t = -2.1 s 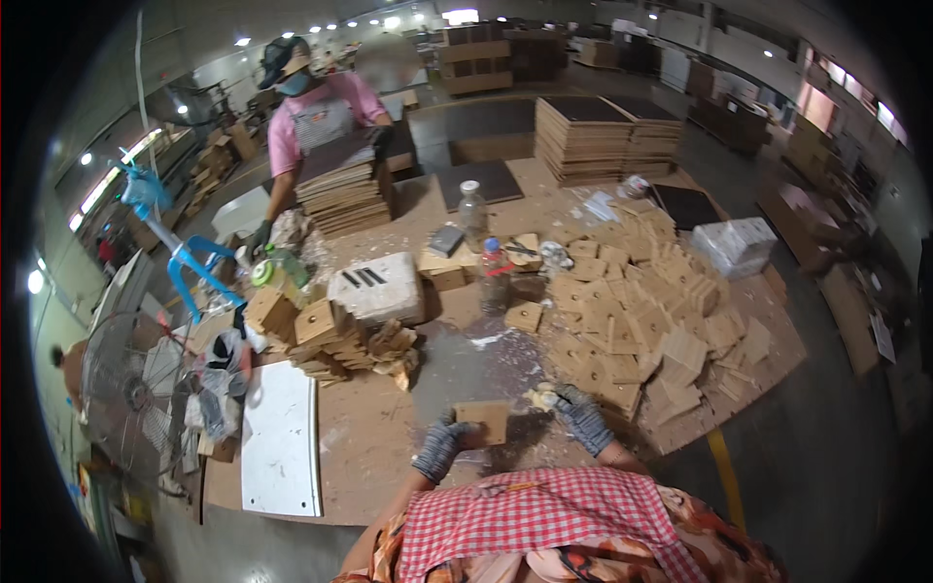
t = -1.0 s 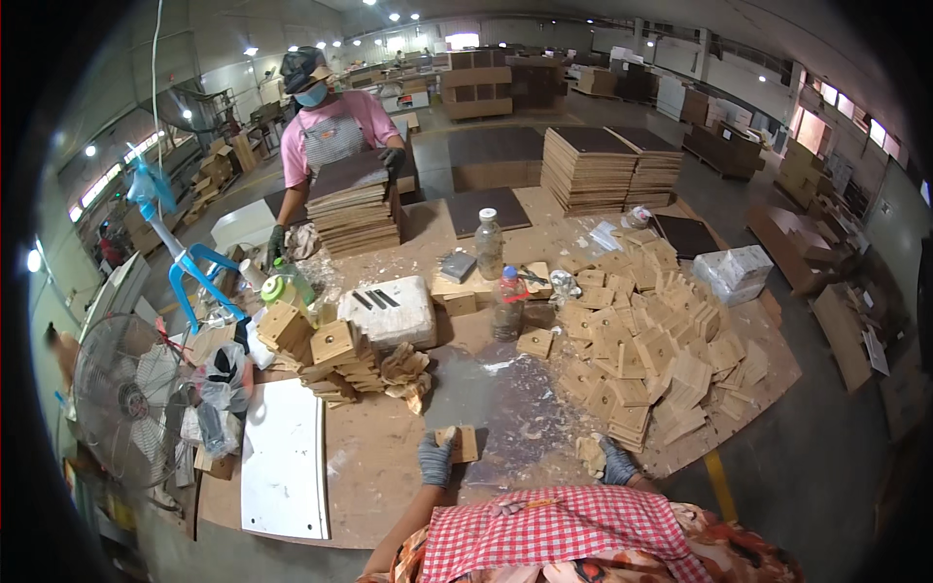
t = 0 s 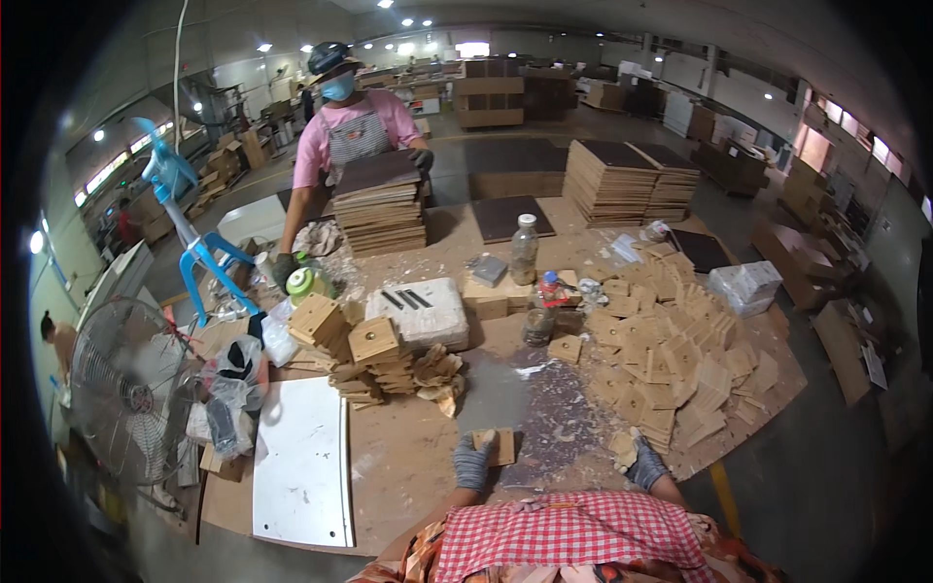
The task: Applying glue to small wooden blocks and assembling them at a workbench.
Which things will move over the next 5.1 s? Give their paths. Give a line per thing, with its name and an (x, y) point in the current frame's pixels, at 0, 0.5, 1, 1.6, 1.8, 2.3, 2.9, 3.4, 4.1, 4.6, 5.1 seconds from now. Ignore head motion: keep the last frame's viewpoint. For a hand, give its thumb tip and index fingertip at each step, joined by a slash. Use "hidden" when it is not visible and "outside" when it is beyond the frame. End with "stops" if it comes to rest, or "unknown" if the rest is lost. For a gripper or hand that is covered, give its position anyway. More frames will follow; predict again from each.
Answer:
left hand: (490, 435)/(486, 435) (494, 435)/(489, 432) (490, 429)/(481, 417) (490, 432)/(477, 416) (490, 435)/(482, 423) stops
right hand: (637, 431)/(621, 436) (649, 428)/(633, 434) stops

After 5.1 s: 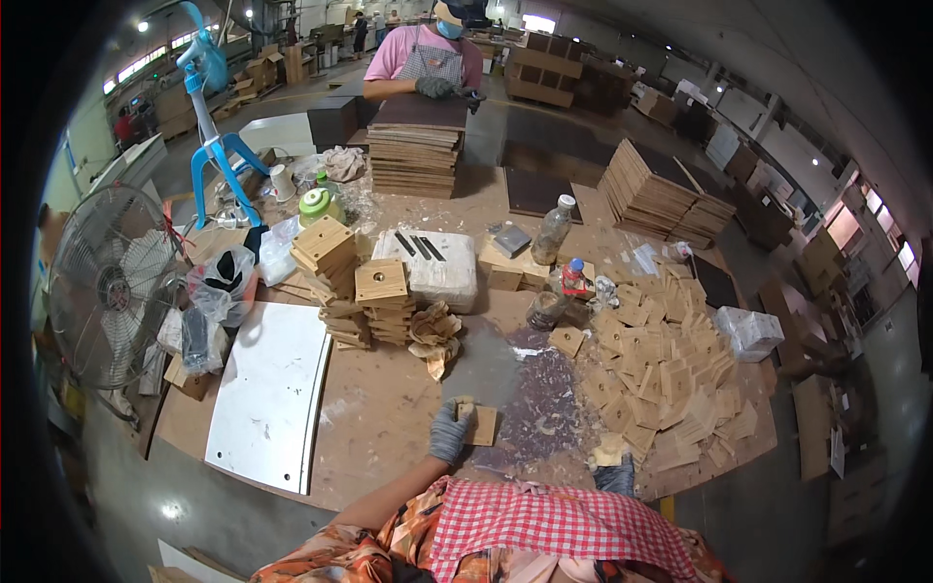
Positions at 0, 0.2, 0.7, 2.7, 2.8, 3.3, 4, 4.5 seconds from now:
square wooden block with hole: (480, 424) (483, 426) (477, 427) (495, 447) (497, 444) (468, 416) hidden hidden
left hand: (469, 408)/(469, 403) (470, 409)/(469, 403) (469, 410)/(470, 407) (499, 438)/(494, 423) (504, 442)/(501, 426) (477, 424)/(475, 411) (474, 421)/(478, 403) (479, 427)/(475, 424)

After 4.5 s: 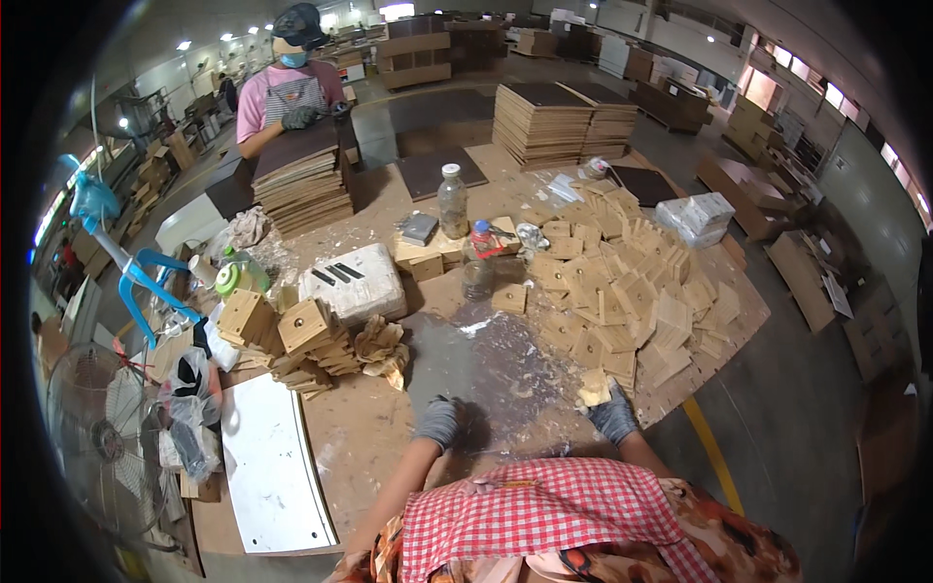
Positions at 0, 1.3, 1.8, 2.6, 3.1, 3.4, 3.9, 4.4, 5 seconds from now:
left hand: (461, 417)/(457, 416) (453, 401)/(447, 401) (459, 402)/(454, 401) (456, 398)/(451, 394) (456, 397)/(454, 397) (453, 397)/(449, 399) (455, 398)/(450, 399) (456, 396)/(451, 393) (438, 415)/(421, 417)

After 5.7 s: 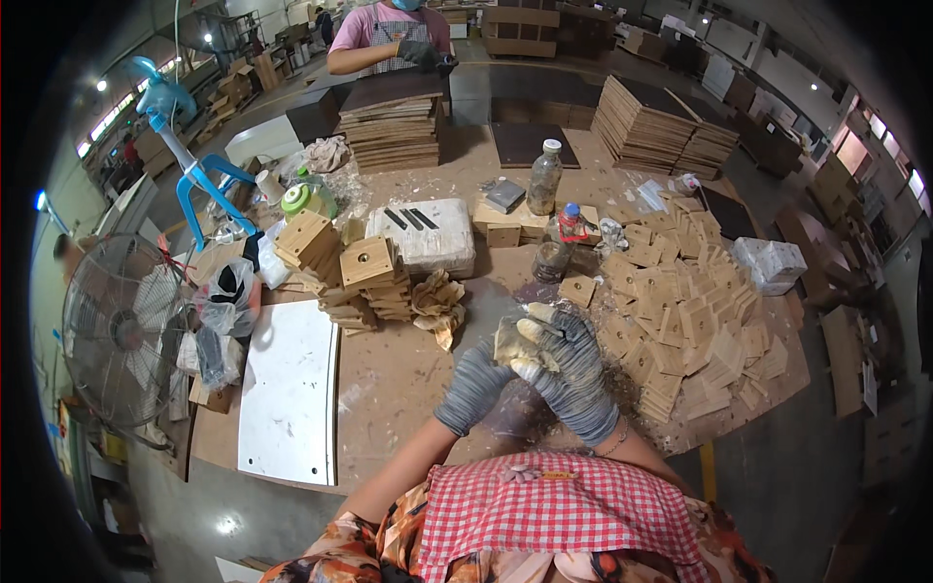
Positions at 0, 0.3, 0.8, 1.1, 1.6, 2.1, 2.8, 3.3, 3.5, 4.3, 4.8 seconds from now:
square wooden block with hole: (493, 352) (511, 341) (510, 327) (502, 323) (508, 327) (519, 331) (506, 329) (497, 376) (502, 374) (482, 400) (520, 401)
crumpled yellowish rag: (515, 341) (550, 329) (554, 327) (560, 353) (558, 350) (582, 334) (604, 347) (526, 410) (513, 412) (531, 419) hidden
left hand: (529, 368)/(518, 343) (525, 360)/(521, 339) (512, 334)/(516, 315) (502, 327)/(508, 310) (498, 329)/(506, 314) (505, 329)/(516, 316) (478, 324)/(512, 323) (490, 371)/(499, 371) (493, 374)/(503, 376) (477, 401)/(480, 394) (513, 402)/(525, 397)
right hand: (522, 367)/(527, 328) (555, 348)/(562, 314) (561, 347)/(570, 314) (565, 372)/(573, 342) (558, 369)/(570, 332) (582, 353)/(597, 321) (619, 355)/(616, 339) (540, 405)/(526, 405) (523, 398)/(514, 396) (545, 405)/(523, 407) (551, 386)/(543, 380)

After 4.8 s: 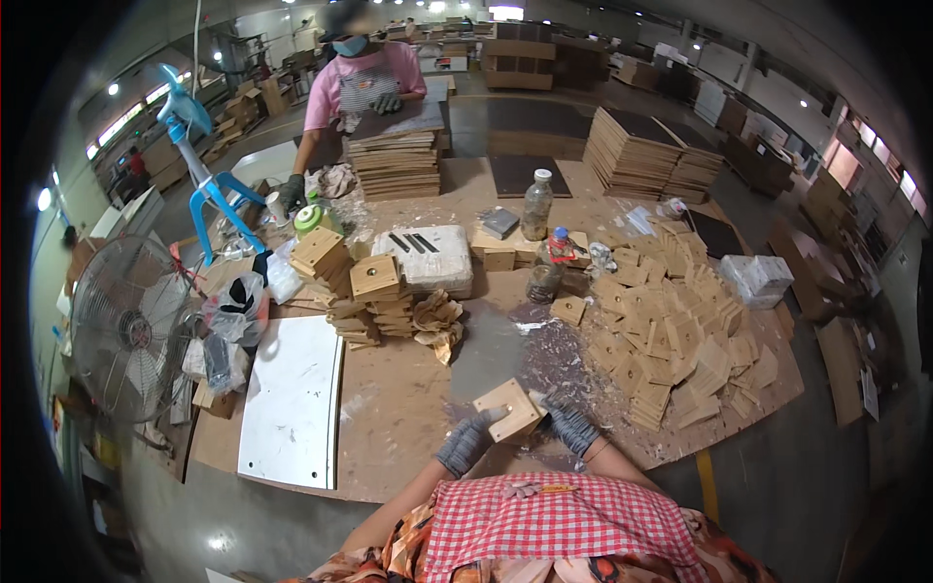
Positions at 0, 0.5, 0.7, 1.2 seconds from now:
square wooden block with hole: (507, 410) (464, 357) (450, 364) (423, 375)
left hand: (500, 410)/(513, 407) (461, 359)/(463, 360) (448, 367)/(449, 364) (423, 379)/(427, 377)
right hand: (539, 400)/(531, 396) (568, 303)/(568, 298) (540, 248)/(557, 228) (555, 225)/(567, 222)

